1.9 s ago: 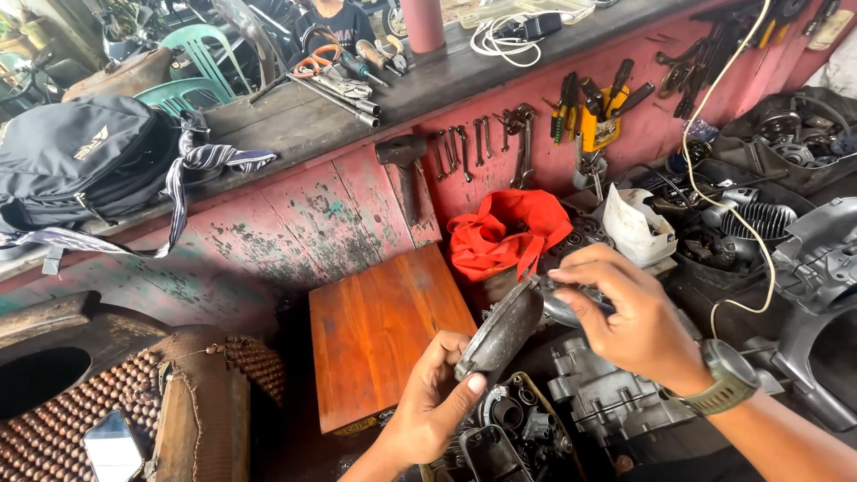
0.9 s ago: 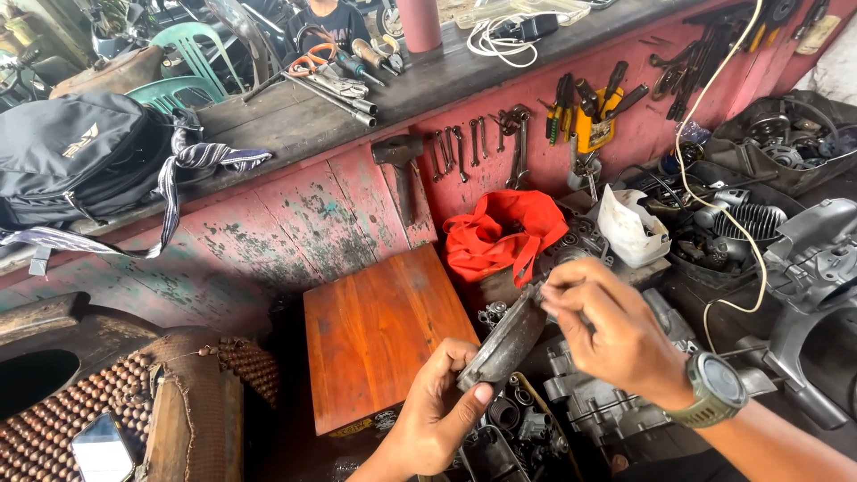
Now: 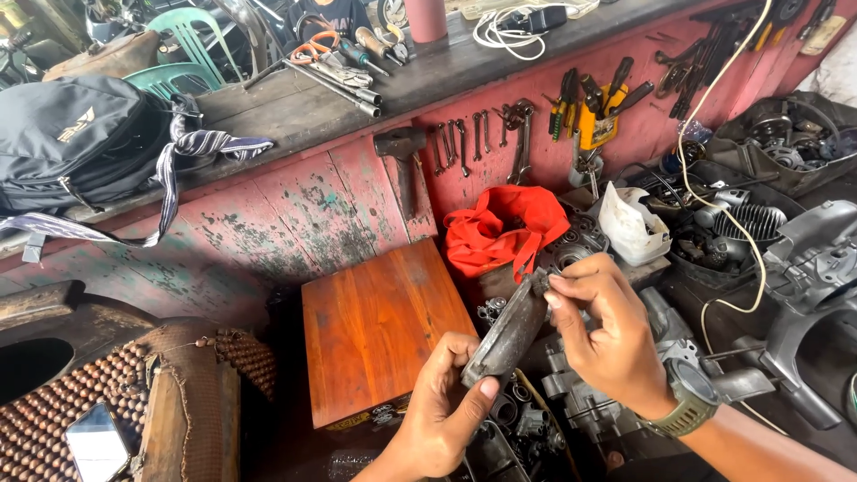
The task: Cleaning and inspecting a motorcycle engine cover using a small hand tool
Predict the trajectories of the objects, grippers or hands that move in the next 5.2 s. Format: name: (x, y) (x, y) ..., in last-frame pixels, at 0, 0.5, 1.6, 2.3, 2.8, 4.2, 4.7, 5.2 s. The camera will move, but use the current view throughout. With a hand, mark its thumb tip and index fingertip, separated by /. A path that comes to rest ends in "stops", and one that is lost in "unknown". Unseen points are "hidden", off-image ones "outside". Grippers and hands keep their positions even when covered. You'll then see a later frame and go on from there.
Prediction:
round gray metal engine cover: (509, 331) (501, 324) (494, 321) (494, 324) (490, 333) (499, 331) stops
small wire brush: (550, 283) (545, 279) (540, 280) (523, 313) (533, 293) (539, 291) (542, 298) (532, 319)
left hand: (494, 380)/(484, 372) (486, 372)/(479, 361) (480, 370)/(473, 361) (480, 371)/(475, 360) (463, 356)/(468, 361) (465, 360)/(466, 374) stops
right hand: (558, 297)/(557, 288) (553, 298)/(554, 290) (546, 318)/(541, 300) (538, 336)/(526, 322) (545, 319)/(537, 303) (553, 310)/(555, 319) (549, 324)/(547, 322) (541, 341)/(539, 343)

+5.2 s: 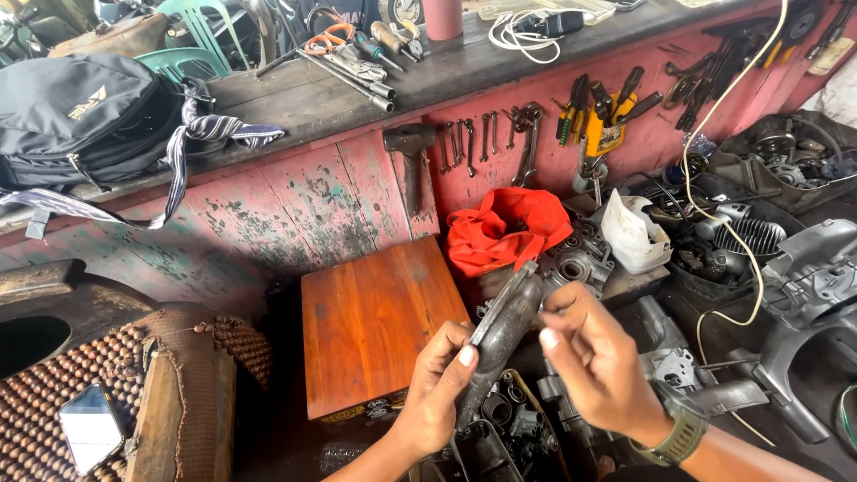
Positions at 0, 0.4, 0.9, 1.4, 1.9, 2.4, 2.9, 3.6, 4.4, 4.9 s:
round gray metal engine cover: (506, 325) (505, 326) (502, 322) (496, 323) (504, 328) (501, 338) (512, 352) (519, 363) (524, 370) (524, 369)
small wire brush: (540, 317) (533, 326) (560, 278) (557, 277) (566, 285) (551, 286) (573, 290) (574, 308) (563, 311) (567, 296)
left hand: (471, 352)/(468, 366) (471, 351)/(470, 366) (462, 346)/(458, 360) (449, 336)/(485, 320) (447, 339)/(490, 312) (486, 350)/(483, 340) (488, 355)/(483, 354) (490, 359)/(500, 343) (497, 363)/(506, 346) (495, 360)/(503, 350)
right hand: (548, 339)/(545, 342) (545, 345)/(548, 345) (577, 302)/(574, 298) (574, 301)/(571, 297) (585, 310)/(582, 305) (572, 307)/(559, 297) (598, 291)/(577, 286) (600, 303)/(589, 303) (587, 307)/(584, 310) (587, 299)/(582, 294)

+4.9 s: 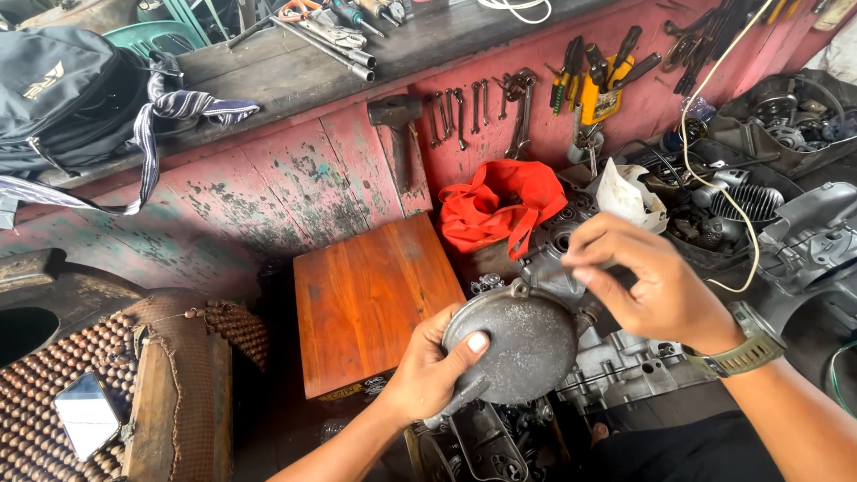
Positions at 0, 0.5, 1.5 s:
small wire brush: (556, 272) (550, 289) (546, 276)
right hand: (576, 274)/(571, 269) (575, 293)/(568, 283) (577, 277)/(565, 267)

